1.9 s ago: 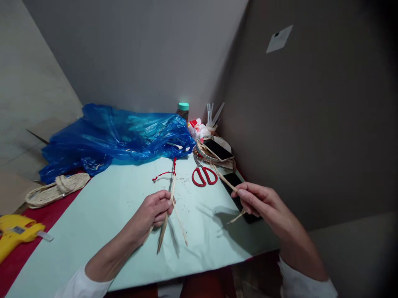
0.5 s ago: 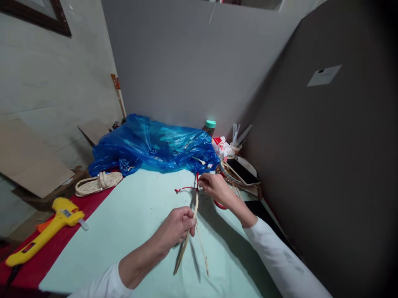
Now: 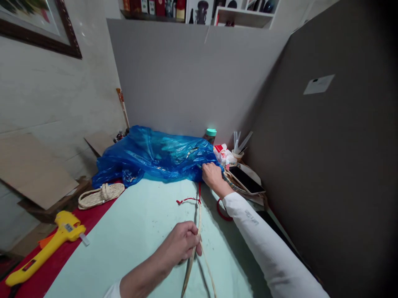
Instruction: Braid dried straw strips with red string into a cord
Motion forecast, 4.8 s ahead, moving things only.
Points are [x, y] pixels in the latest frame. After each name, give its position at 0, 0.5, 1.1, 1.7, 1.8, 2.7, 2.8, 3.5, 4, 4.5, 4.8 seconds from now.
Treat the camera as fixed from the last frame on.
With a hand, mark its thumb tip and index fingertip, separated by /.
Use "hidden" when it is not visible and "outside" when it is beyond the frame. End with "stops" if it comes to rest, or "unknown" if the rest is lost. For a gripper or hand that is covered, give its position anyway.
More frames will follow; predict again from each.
braided straw cord: [199, 228] [200, 227] [198, 224] [198, 221] [199, 222] [198, 224] [197, 223] [200, 228] [200, 227] [197, 227] [196, 218]
dried straw strip with curled end: hidden [210, 198] [197, 227] [202, 232] [202, 233] [203, 233] [202, 232] [201, 240] [201, 240] [201, 241] [210, 253]
long dried straw strip: hidden hidden hidden hidden hidden hidden hidden [296, 183] [267, 222] stops
left hand: [203, 236]/[197, 237] [204, 237]/[200, 224] [206, 232]/[203, 238] [205, 236]/[204, 235] [208, 238]/[207, 240] [205, 240]/[206, 241] [206, 239]/[207, 239] [208, 248]/[204, 248] [209, 245]/[205, 244] [209, 247]/[205, 245] [201, 247]/[200, 249]
right hand: [205, 171]/[204, 171] [216, 208]/[219, 214] [214, 246]/[222, 257] [208, 240]/[212, 241] [207, 242]/[210, 244] [207, 240]/[211, 245] [208, 240]/[212, 243] [305, 201]/[306, 204] outside outside [189, 235]/[185, 229]

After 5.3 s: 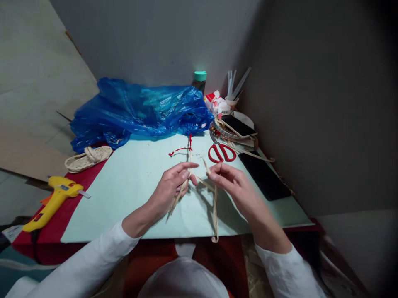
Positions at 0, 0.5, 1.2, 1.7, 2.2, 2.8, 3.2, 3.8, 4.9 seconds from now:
braided straw cord: [188, 170] [192, 170] [192, 172] [192, 173] [192, 173] [194, 172] [194, 172] [189, 174] [187, 179]
dried straw strip with curled end: [215, 199] [225, 209] [226, 218] [227, 221] [230, 227] hidden hidden [179, 221] [195, 247]
left hand: [192, 170]/[198, 166] [194, 175]/[201, 174] [196, 176]/[200, 177] [197, 178]/[196, 177] [196, 176]/[195, 176] [198, 178]/[201, 180] [196, 179]/[200, 178] [192, 177]/[195, 177] [197, 200]/[201, 204]
right hand: [211, 172]/[212, 178] [201, 179]/[203, 182] [202, 176]/[202, 186] [201, 178]/[201, 183] [200, 176]/[201, 184] [200, 185]/[197, 188] [196, 187]/[189, 189] [190, 175]/[189, 183] [192, 182]/[190, 194]

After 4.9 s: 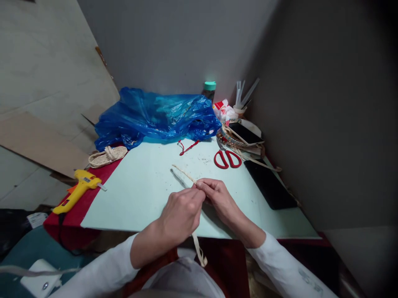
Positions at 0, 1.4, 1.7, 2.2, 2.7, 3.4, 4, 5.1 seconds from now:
braided straw cord: [193, 181] [192, 161] [192, 162] [188, 162] [172, 155] [186, 156] [196, 157] [193, 155]
red string: [187, 149] [187, 149] [187, 149] [187, 149] [181, 145] [204, 143] [206, 148] hidden
dried straw strip with curled end: [197, 244] [184, 203] [171, 206] [186, 205] [177, 188] [179, 194] [193, 194] [190, 188]
left hand: [201, 201]/[204, 206] [200, 165]/[200, 170] [198, 165]/[197, 172] [194, 163]/[190, 170] [178, 152]/[175, 157] [190, 157]/[190, 161] [198, 161]/[204, 147] [197, 159]/[200, 149]
right hand: [197, 184]/[194, 195] [195, 162]/[193, 163] [196, 165]/[194, 159] [191, 173]/[193, 154] [183, 153]/[185, 152] [208, 146]/[205, 151] [206, 149]/[198, 149] unknown

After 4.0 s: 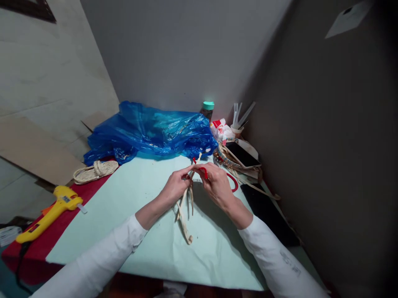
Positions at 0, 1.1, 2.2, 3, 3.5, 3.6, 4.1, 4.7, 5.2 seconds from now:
red string: [200, 170] hidden [189, 172] [190, 168] [188, 164] [189, 164] [190, 164] [191, 172] [194, 171]
dried straw strip with curled end: [183, 222] [180, 213] [185, 224] [189, 226] [183, 217] [184, 221] [184, 223] stops
left hand: [191, 182]/[198, 166] [190, 181]/[194, 169] [191, 186]/[195, 175] [190, 180]/[194, 172] [183, 178]/[190, 174] [183, 179]/[192, 174] [182, 185]/[191, 171] [188, 187]/[195, 178] [186, 186]/[195, 173]

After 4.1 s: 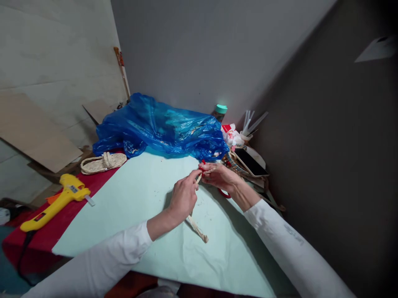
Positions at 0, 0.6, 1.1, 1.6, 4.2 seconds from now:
braided straw cord: [198, 179] [200, 185] [200, 182] [203, 189] [206, 199]
red string: [203, 166] [203, 175] [207, 174] [210, 178] [203, 183]
dried straw strip with curled end: [195, 226] [194, 229] [193, 228] [195, 234] [184, 252]
left hand: [193, 187]/[204, 174] [199, 189]/[204, 181] [197, 188]/[206, 176] [204, 193]/[208, 181] [210, 203]/[207, 203]
right hand: [201, 169]/[201, 167] [203, 175]/[203, 175] [213, 172]/[214, 176] [220, 173]/[223, 179] unknown

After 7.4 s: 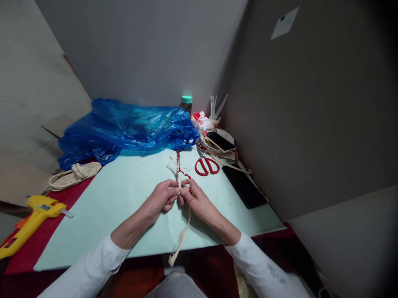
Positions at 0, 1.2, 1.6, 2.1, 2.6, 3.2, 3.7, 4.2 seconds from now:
long dried straw strip: [236, 168] [220, 151] [195, 178] [186, 216] [180, 224] [184, 221] [185, 224] [186, 224]
right hand: [181, 188]/[180, 187] [234, 161]/[229, 162] [191, 196]/[191, 199] [186, 215]/[188, 225] [178, 221]/[180, 234] [184, 200]/[183, 197] [179, 189]/[177, 193] [179, 184]/[179, 187]

